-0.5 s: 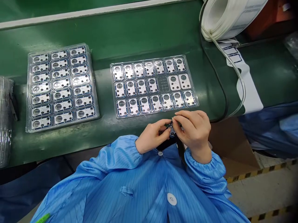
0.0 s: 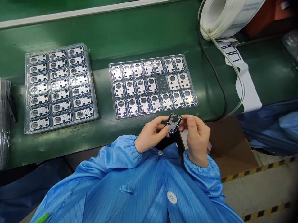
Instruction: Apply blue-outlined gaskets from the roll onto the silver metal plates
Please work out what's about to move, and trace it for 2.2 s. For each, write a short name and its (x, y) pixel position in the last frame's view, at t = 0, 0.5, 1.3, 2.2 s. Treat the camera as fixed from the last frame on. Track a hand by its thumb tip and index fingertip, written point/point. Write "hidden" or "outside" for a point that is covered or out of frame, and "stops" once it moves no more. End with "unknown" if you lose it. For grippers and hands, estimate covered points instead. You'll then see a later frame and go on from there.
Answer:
silver metal plate with blue gasket: (173, 123) (173, 126) (168, 139) (162, 80)
left hand: (170, 128)/(172, 119) (171, 122)/(170, 125) (174, 126)/(170, 132) (164, 75)/(161, 72)
right hand: (188, 118)/(179, 118) (176, 123)/(175, 126) (172, 129)/(174, 139) (229, 127)/(216, 127)

